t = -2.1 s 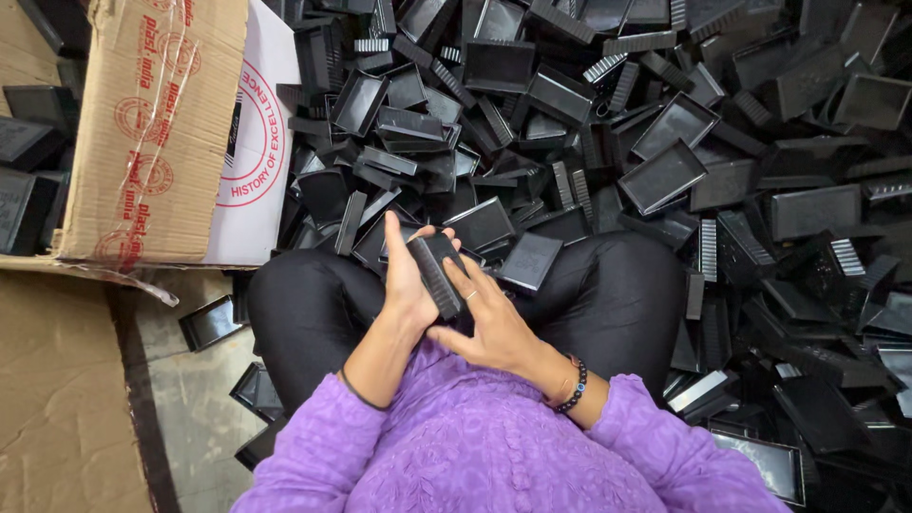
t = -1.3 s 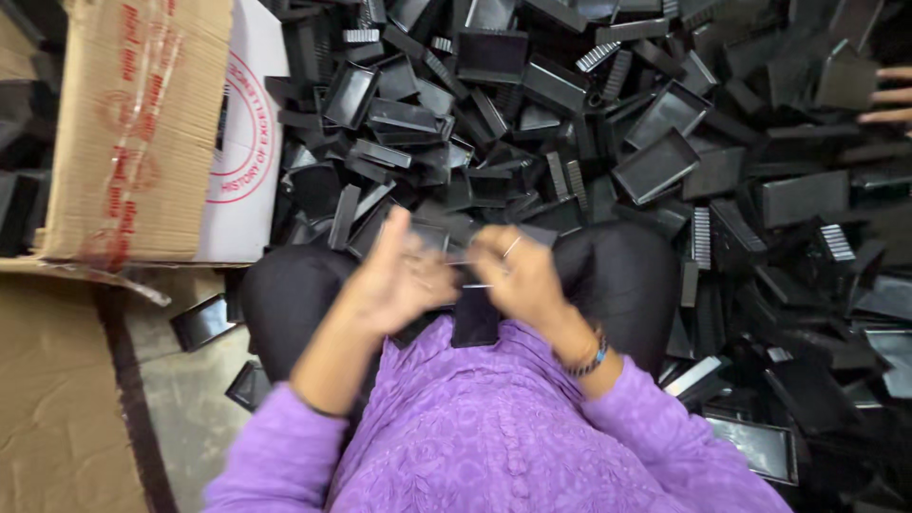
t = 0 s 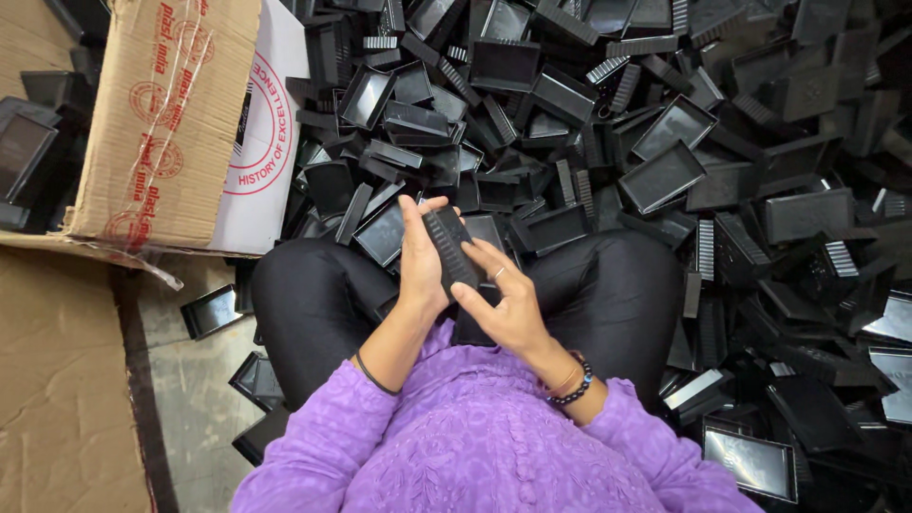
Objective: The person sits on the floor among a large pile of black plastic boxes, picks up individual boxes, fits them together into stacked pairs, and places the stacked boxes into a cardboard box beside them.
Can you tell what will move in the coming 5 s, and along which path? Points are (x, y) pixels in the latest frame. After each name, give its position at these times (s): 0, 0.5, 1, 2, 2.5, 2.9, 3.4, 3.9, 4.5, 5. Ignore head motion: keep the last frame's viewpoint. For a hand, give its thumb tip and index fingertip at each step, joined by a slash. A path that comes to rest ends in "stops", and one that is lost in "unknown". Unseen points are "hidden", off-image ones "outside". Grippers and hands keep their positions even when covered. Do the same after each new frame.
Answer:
black plastic box half: (443, 254) (439, 278) hidden hidden hidden hidden hidden hidden hidden hidden
black ribbed box half: (453, 248) (448, 266) hidden hidden hidden hidden hidden hidden hidden hidden
black plastic box half: (484, 232) (484, 232) (481, 251) (400, 249) (440, 283) (420, 271) (451, 212) (304, 178) (50, 118) (50, 118)
black ribbed box half: hidden hidden hidden hidden hidden (539, 172) (456, 199) (313, 167) (49, 108) (49, 108)
black plastic box half: hidden hidden hidden hidden hidden hidden hidden (433, 216) (456, 233) (444, 242)
black ribbed box half: hidden hidden hidden hidden hidden hidden (532, 201) (521, 195) (486, 213) (457, 235)
left hand: (397, 203)/(442, 199) (408, 229)/(421, 238) unknown
right hand: (457, 291)/(469, 244) (461, 302)/(469, 270) (476, 271)/(502, 238) (523, 250)/(540, 231) (502, 256)/(508, 230) (501, 204)/(514, 175) (479, 217)/(481, 201) (513, 210)/(519, 201) (475, 247)/(500, 196) (459, 284)/(473, 225)

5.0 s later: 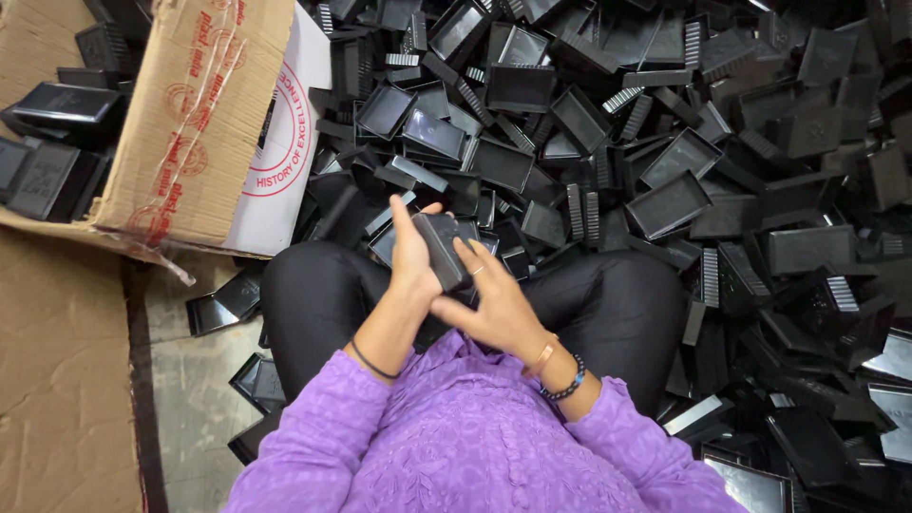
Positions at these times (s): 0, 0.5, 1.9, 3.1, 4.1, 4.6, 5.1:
black ribbed box half: (449, 248) (431, 240) hidden hidden hidden hidden hidden
black plastic box half: hidden hidden (405, 255) (456, 252) hidden hidden hidden
black ribbed box half: hidden hidden (534, 217) (465, 242) hidden hidden hidden
black plastic box half: hidden hidden hidden hidden (463, 236) (316, 230) (432, 302)
black ribbed box half: hidden hidden hidden hidden (402, 241) (401, 241) (454, 249)
left hand: (397, 198)/(443, 205) (372, 206)/(393, 229) (383, 210)/(396, 200) (431, 208)/(466, 213) (126, 77)/(18, 57) (285, 207)/(282, 186) (415, 245)/(444, 248)
right hand: (447, 296)/(465, 239) (440, 282)/(452, 249) (521, 229)/(523, 206) (464, 269)/(473, 230) (483, 249)/(482, 235) (376, 259)/(398, 248) (491, 251)/(488, 249)

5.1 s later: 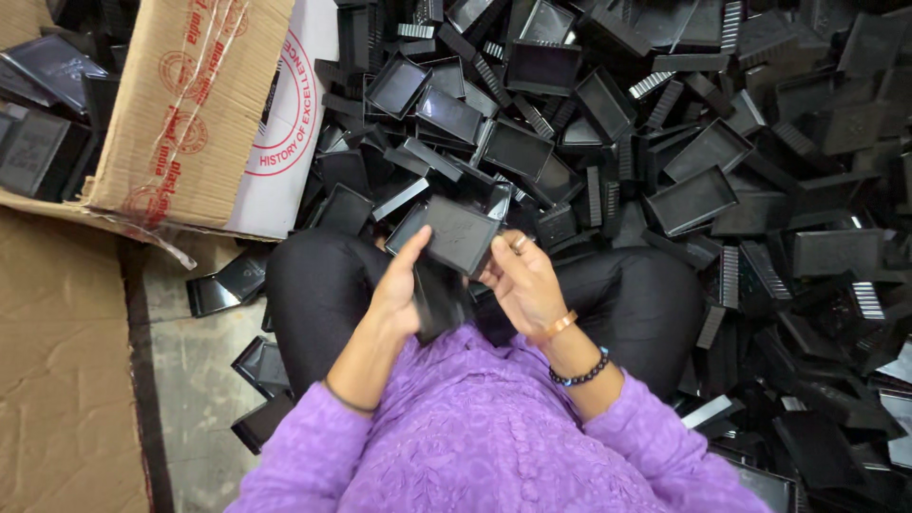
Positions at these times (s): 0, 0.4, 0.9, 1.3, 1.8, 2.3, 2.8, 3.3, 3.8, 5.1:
black plastic box half: (437, 289) (430, 262) (445, 268) hidden hidden hidden hidden hidden hidden hidden
black ribbed box half: (460, 235) (454, 229) (453, 261) hidden hidden hidden hidden hidden hidden hidden
black plastic box half: (477, 236) (477, 236) (477, 236) (477, 236) (480, 236) (491, 393) (457, 277) (456, 270) (270, 178) hidden
black ribbed box half: hidden hidden hidden (544, 223) (549, 227) (623, 283) (507, 249) (463, 264) (281, 172) hidden
left hand: (422, 231)/(450, 234) (395, 197)/(442, 191) (410, 213)/(426, 224) unknown
right hand: (500, 239)/(497, 237) (452, 262)/(467, 217) (443, 304)/(457, 258) (541, 226)/(548, 208) (553, 233)/(559, 212) (606, 301)/(647, 273) (512, 271)/(522, 236) (459, 300)/(477, 253) (496, 256)/(499, 239) (523, 283)/(532, 270)

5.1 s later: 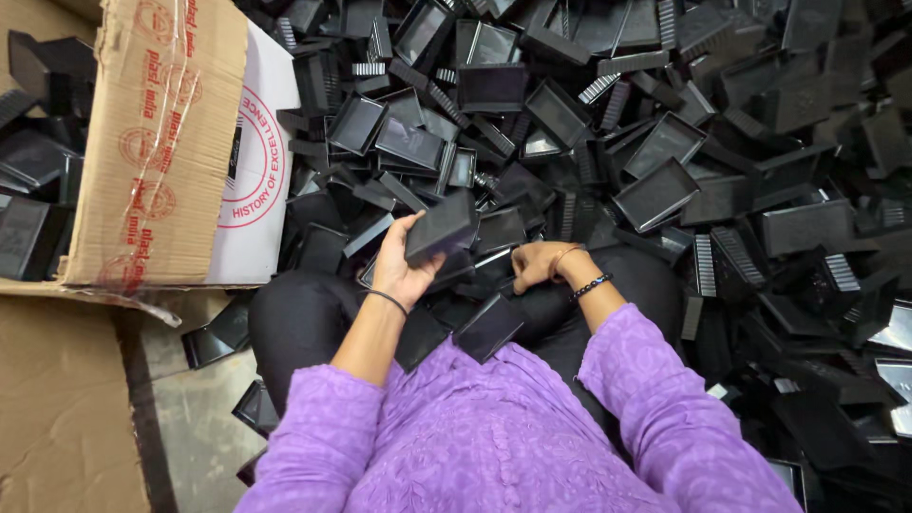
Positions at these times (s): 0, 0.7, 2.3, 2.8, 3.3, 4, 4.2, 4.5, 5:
black ribbed box half: (496, 265) (478, 245) hidden hidden hidden hidden hidden hidden hidden
black plastic box half: hidden hidden (466, 172) (463, 164) (433, 174) (443, 236) (428, 230) (407, 254) hidden
black ribbed box half: hidden hidden (482, 233) (500, 236) (499, 214) (456, 236) (435, 234) (413, 258) hidden
left hand: (412, 217)/(424, 214) (416, 214)/(426, 183) unknown
right hand: (518, 290)/(526, 275) (464, 267)/(481, 229) (478, 226)/(487, 212) (488, 268)/(512, 231) (500, 219)/(507, 201) (445, 261)/(454, 224) (447, 269)/(452, 234) (432, 281)/(434, 256) (503, 219)/(503, 217)

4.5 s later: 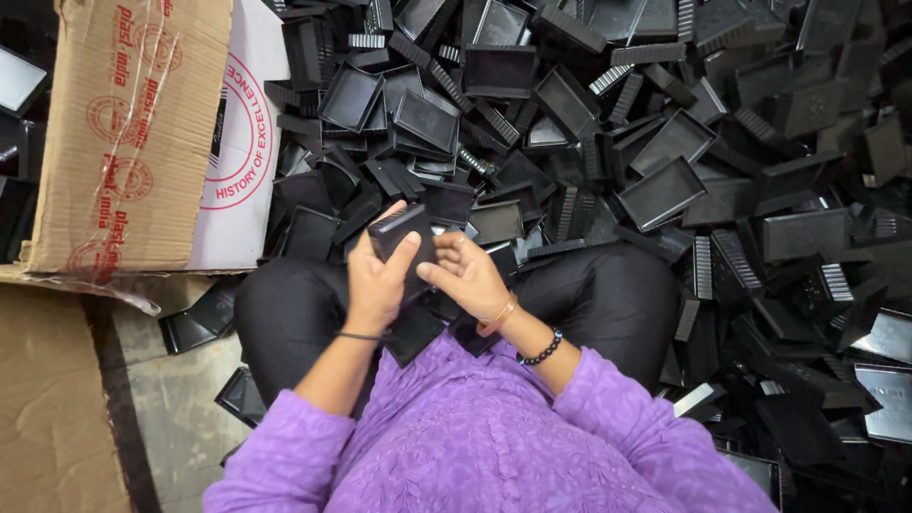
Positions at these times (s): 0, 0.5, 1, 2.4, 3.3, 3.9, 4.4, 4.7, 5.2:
black plastic box half: hidden hidden (474, 155) (436, 232) (429, 255) (410, 263) outside outside outside
black ribbed box half: hidden (488, 222) (473, 230) (446, 221) (438, 249) (415, 254) outside outside outside
black plastic box half: (351, 98) (351, 98) (351, 98) (351, 98) (351, 98) (351, 98) (351, 98) (352, 93) (369, 115)
black ribbed box half: hidden hidden hidden hidden hidden hidden (399, 175) (455, 212) (450, 219)
right hand: (426, 267)/(428, 241) (497, 204)/(497, 202) (489, 220)/(497, 215) (452, 256)/(460, 217) (436, 285)/(449, 244) (428, 282)/(436, 259) (406, 182)/(415, 168) (466, 249)/(464, 221) (451, 244)/(461, 220)

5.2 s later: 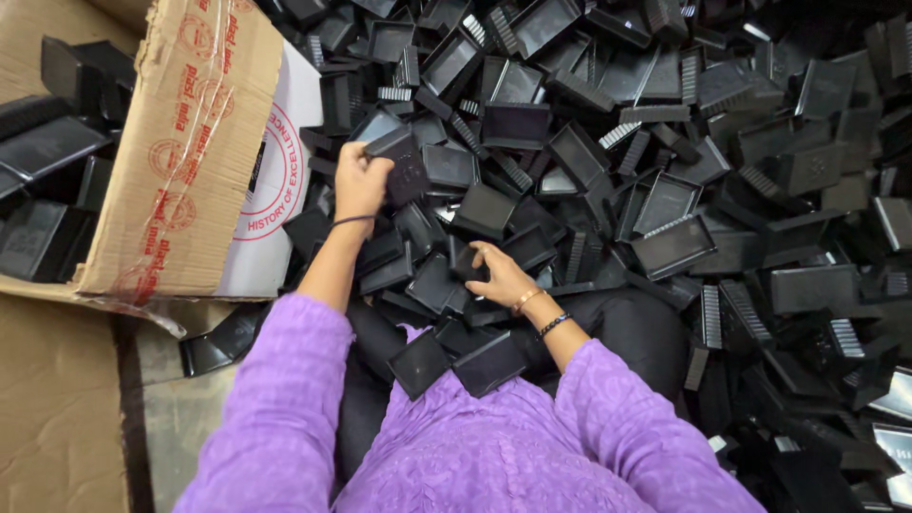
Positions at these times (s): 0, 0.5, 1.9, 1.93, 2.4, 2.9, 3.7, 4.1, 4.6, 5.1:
black plastic box half: (398, 161) (454, 268) (270, 222) (187, 199) (65, 201) hidden hidden hidden hidden hidden
black ribbed box half: (467, 258) (474, 271) (275, 218) (192, 194) (65, 196) hidden hidden hidden hidden hidden
black ribbed box half: hidden hidden hidden hidden hidden (401, 153) (442, 266) (448, 264) (412, 281) hidden
black plastic box half: hidden hidden hidden hidden (500, 224) (488, 253) (455, 266) (459, 264) (419, 284) hidden
left hand: (392, 156)/(386, 144) (437, 226)/(448, 215) (284, 227)/(265, 193) (215, 206)/(179, 171) (349, 172)/(330, 144) (405, 171)/(403, 168) (409, 229)/(445, 227) (418, 239)/(448, 225) (420, 268)/(411, 236) unknown
right hand: (467, 282)/(478, 259) (458, 275)/(471, 246) (457, 236)/(465, 213) (470, 217)/(482, 191) (505, 223)/(517, 216) (467, 270)/(501, 227) (446, 281)/(461, 240) (447, 280)/(462, 247) (431, 300)/(433, 276) (501, 263)/(509, 222)

